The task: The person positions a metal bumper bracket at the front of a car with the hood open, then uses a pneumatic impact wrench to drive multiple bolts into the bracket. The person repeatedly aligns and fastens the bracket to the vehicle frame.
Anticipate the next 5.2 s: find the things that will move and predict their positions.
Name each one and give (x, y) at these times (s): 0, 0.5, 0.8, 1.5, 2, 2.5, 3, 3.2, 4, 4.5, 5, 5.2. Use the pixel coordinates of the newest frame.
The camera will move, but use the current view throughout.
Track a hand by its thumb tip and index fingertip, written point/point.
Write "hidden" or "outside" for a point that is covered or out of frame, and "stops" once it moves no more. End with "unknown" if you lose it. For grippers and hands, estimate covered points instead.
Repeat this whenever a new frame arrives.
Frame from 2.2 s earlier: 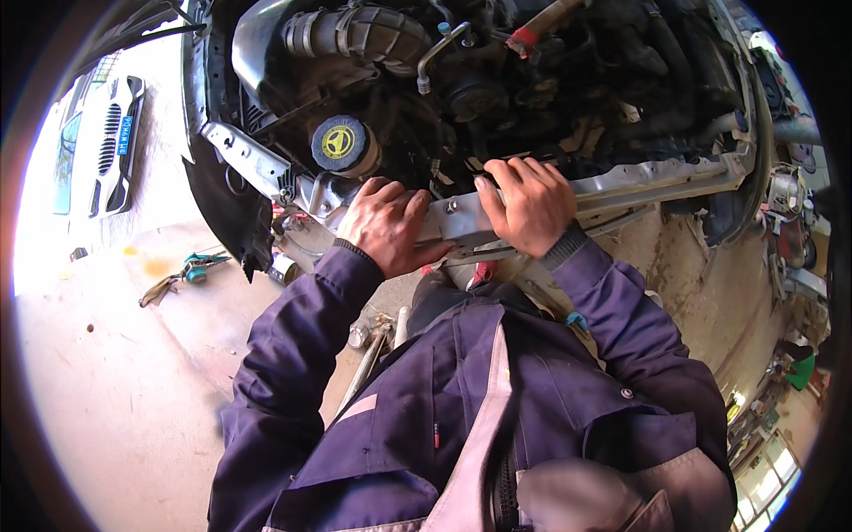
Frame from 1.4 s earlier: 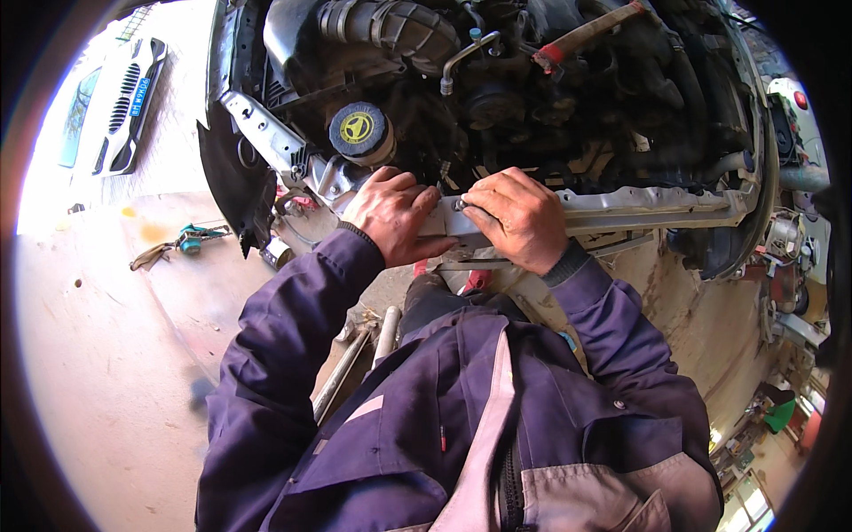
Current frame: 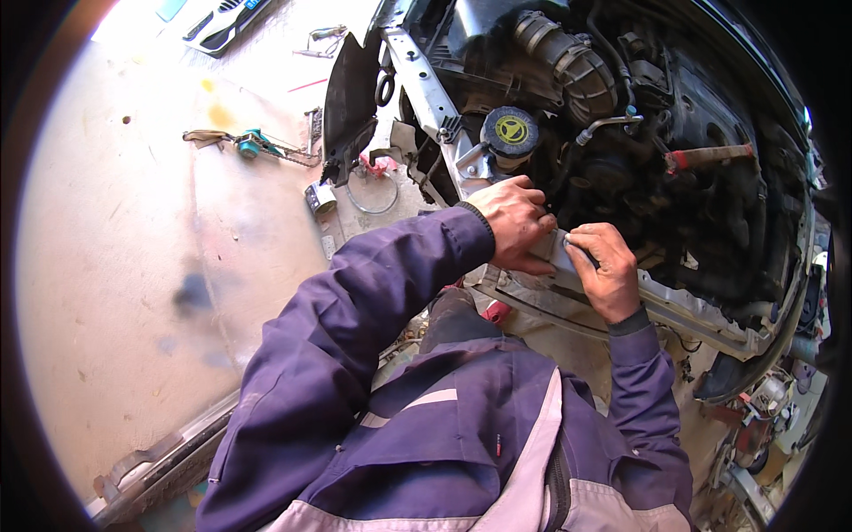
gray cordless impact wrench: hidden hidden hidden (336, 166) (336, 166) (336, 166) (336, 166) (336, 166) (348, 170) (322, 166) (236, 139) (227, 145)
small silver bolt: (566, 239) (562, 239) (561, 238) (580, 241) (600, 245) hidden hidden hidden hidden hidden hidden hidden
left hand: (542, 267)/(541, 225) (541, 267)/(543, 223) (539, 266)/(543, 221) (557, 271)/(550, 224) (448, 263)/(457, 225) (326, 286)/(321, 280) (326, 264)/(325, 266) (340, 262)/(334, 260) (324, 258)/(318, 253) (328, 262)/(328, 260) (204, 150)/(233, 128) (194, 139)/(226, 122)
right hand: (571, 248)/(577, 241) (565, 246)/(573, 241) (568, 248)/(573, 233) (583, 249)/(587, 236) (608, 257)/(611, 243) (574, 181)/(569, 167) (271, 189)/(274, 198) (311, 183)/(315, 194) (368, 165)/(367, 169) (325, 191)/(327, 190) (243, 168)/(249, 168) (235, 180)/(239, 168)

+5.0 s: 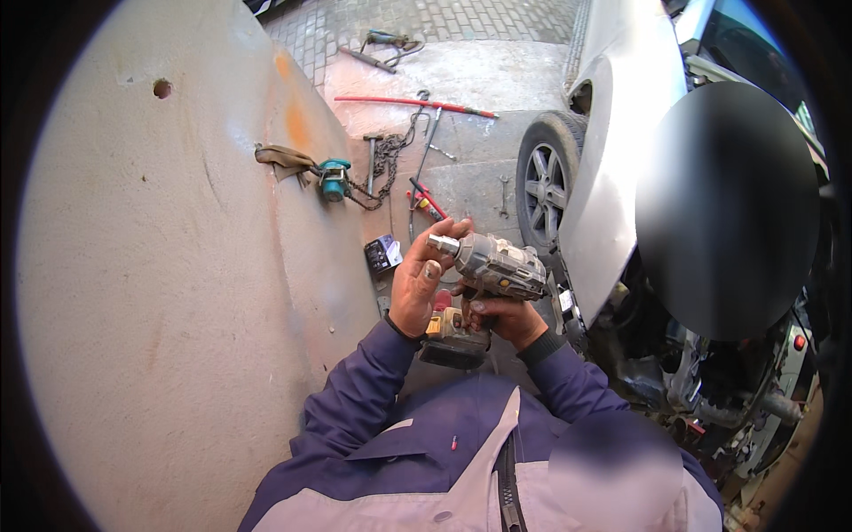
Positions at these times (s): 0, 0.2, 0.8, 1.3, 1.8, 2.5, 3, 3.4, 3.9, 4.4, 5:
long silver metal bracket: (740, 406) (740, 406) (740, 406) (740, 406) (740, 406) (727, 412) (725, 410) (724, 409) (725, 407) (727, 402) (725, 398)
gray cordless impact wrench: (497, 269) (545, 313) (663, 452) (705, 451) (717, 429) (716, 421) (716, 426) (704, 435) (722, 420) (730, 402) (730, 399)
left hand: (427, 265)/(448, 221) (479, 275)/(515, 249) (633, 398)/(635, 387) (647, 424)/(660, 416) (670, 415)/(684, 408) (673, 417)/(690, 380) (677, 417)/(686, 384) (678, 418)/(687, 385) (679, 419)/(688, 386) (676, 414)/(686, 386) (679, 408)/(687, 387)
right hand: (476, 304)/(456, 289) (504, 344)/(491, 316) (624, 447)/(636, 425) (677, 446)/(681, 434) (688, 438)/(689, 426) (687, 440)/(693, 417) (687, 448)/(688, 435) (676, 458)/(689, 432) (696, 448)/(701, 431) (715, 430)/(716, 416) (722, 423)/(727, 411)

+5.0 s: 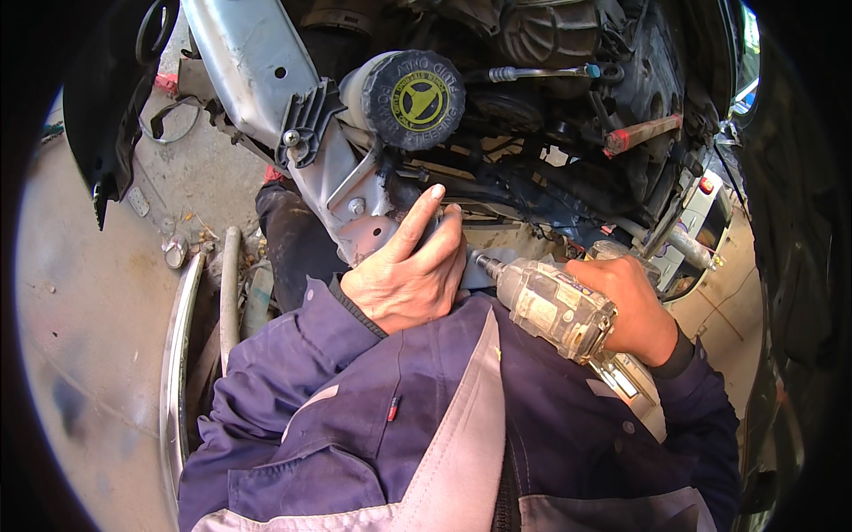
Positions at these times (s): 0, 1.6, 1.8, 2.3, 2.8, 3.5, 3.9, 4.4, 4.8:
long silver metal bracket: (572, 261) hidden hidden hidden (574, 266) (543, 252) (561, 258) (571, 253) (580, 258)
gray cordless impact wrench: (555, 307) (545, 311) (545, 307) (541, 294) (572, 324) (428, 359) (470, 355) (549, 353) (626, 306)
left hand: (435, 276)/(449, 228) (434, 283)/(452, 229) (435, 285)/(452, 225) (441, 280)/(454, 223) (440, 281)/(458, 222) (475, 261)/(509, 217) (460, 240)/(487, 203) (535, 256)/(576, 222) (540, 254)/(567, 229)
right hand: (564, 319)/(580, 292) (581, 300)/(580, 279) (588, 286)/(581, 271) (589, 274)/(581, 256) (568, 350)/(585, 310) (410, 371)/(421, 355) (455, 365)/(462, 351) (537, 359)/(547, 350) (615, 316)/(624, 304)

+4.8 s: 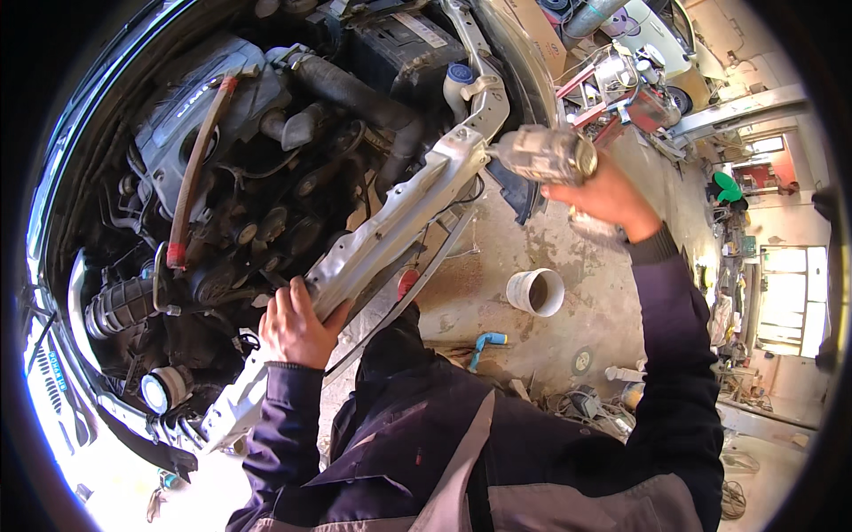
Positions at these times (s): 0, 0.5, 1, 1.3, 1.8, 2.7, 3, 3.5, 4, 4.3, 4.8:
long silver metal bracket: (357, 258) (369, 269) (364, 267) (358, 270) (354, 271) (321, 266) (316, 264) (321, 257) (327, 247) (319, 248) (303, 243)
gray cordless impact wrench: (546, 156) (504, 100) (489, 101) (478, 95) (469, 97) (452, 95) (447, 99) (454, 95) (458, 88) (457, 84) (456, 80)
left hand: (340, 303)/(297, 278) (344, 309)/(297, 283) (336, 316)/(292, 285) (334, 318)/(286, 288) (334, 315)/(285, 293) (322, 314)/(281, 290) (321, 308)/(280, 288) (324, 305)/(283, 285) (331, 300)/(289, 284) (333, 294)/(278, 274) (363, 295)/(310, 293)
right hand: (546, 189)/(543, 157) (526, 129)/(523, 117) (521, 113)/(496, 85) (513, 101)/(488, 84) (503, 94)/(484, 83) (501, 98)/(476, 86) (496, 95)/(469, 83) (498, 91)/(470, 83) (501, 91)/(467, 84) (498, 92)/(465, 84) (494, 87)/(464, 74)

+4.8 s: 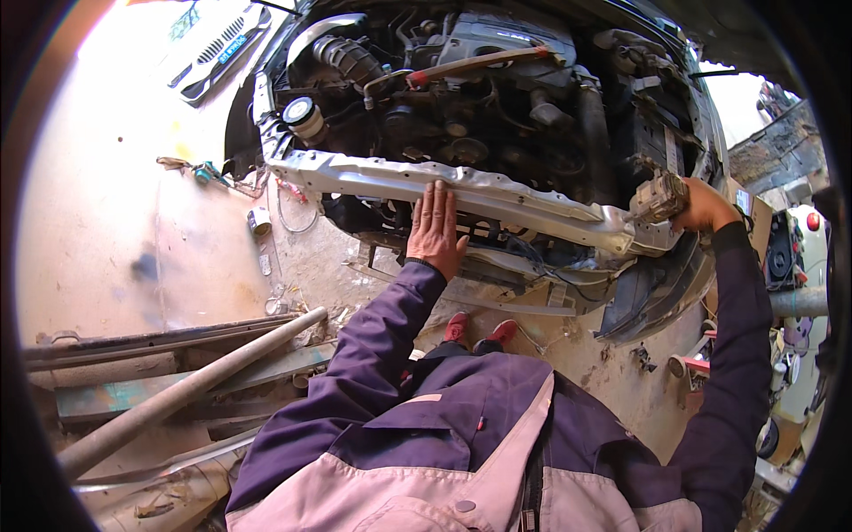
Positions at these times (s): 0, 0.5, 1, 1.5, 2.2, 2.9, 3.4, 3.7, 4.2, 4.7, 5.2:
gray cordless impact wrench: (659, 198) (664, 200) (667, 201) (659, 200) (624, 181) (617, 175) (621, 175) (626, 176) (620, 176) (644, 200) (652, 312)
left hand: (465, 238)/(448, 188) (468, 241)/(454, 193) (466, 238)/(456, 194) (462, 243)/(445, 193) (447, 224)/(438, 186) (522, 177)/(503, 175) (521, 174)/(501, 172) (522, 173)/(502, 171) (590, 198)/(595, 190) (591, 192)/(589, 185) (438, 234)/(446, 224)
right hand: (676, 227)/(667, 200) (679, 231)/(668, 201) (681, 233)/(663, 197) (664, 235)/(659, 207) (642, 209)/(649, 207) (637, 203)/(637, 196) (638, 211)/(635, 203) (641, 213)/(639, 204) (637, 214)/(636, 204) (646, 237)/(653, 234) (636, 329)/(646, 304)

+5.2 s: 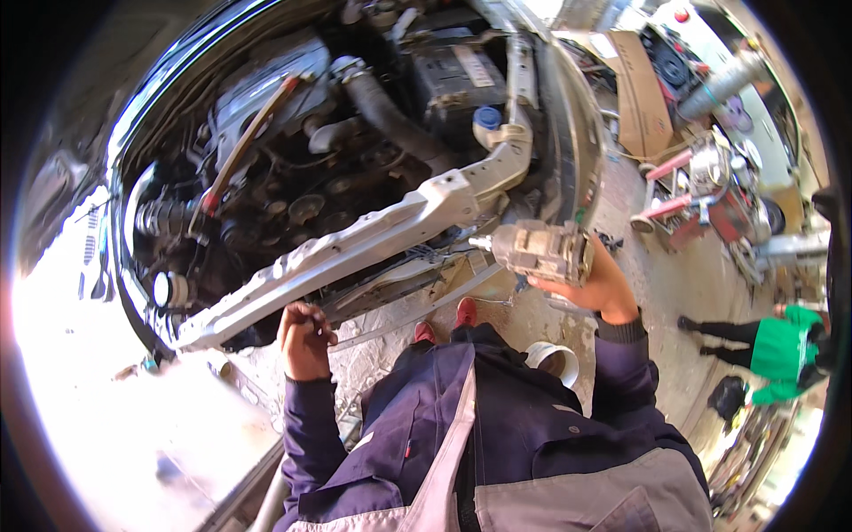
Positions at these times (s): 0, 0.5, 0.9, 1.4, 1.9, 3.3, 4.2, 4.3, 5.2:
long silver metal bracket: (335, 255) (335, 255) (335, 255) (349, 240) (374, 232) (380, 245) (380, 245) (382, 246) (234, 210)
gray cordless impact wrench: (539, 253) (454, 225) (210, 275) (192, 281) (196, 287) (219, 268) (390, 352) (389, 350) (405, 355)
left hand: (306, 323)/(307, 311) (276, 346)/(290, 347) (242, 320)/(265, 319) (240, 314)/(267, 316) (237, 317)/(270, 324) (212, 316)/(208, 310) (293, 250)/(282, 239) (326, 246)/(310, 225) (160, 233)/(156, 212)
right hand: (532, 282)/(527, 249) (476, 254)/(448, 209) (229, 292)/(211, 267) (209, 295)/(197, 281) (200, 280)/(196, 272) (233, 281)/(221, 260) (382, 377)/(389, 351) (381, 374)/(388, 350) (405, 373)/(413, 358)

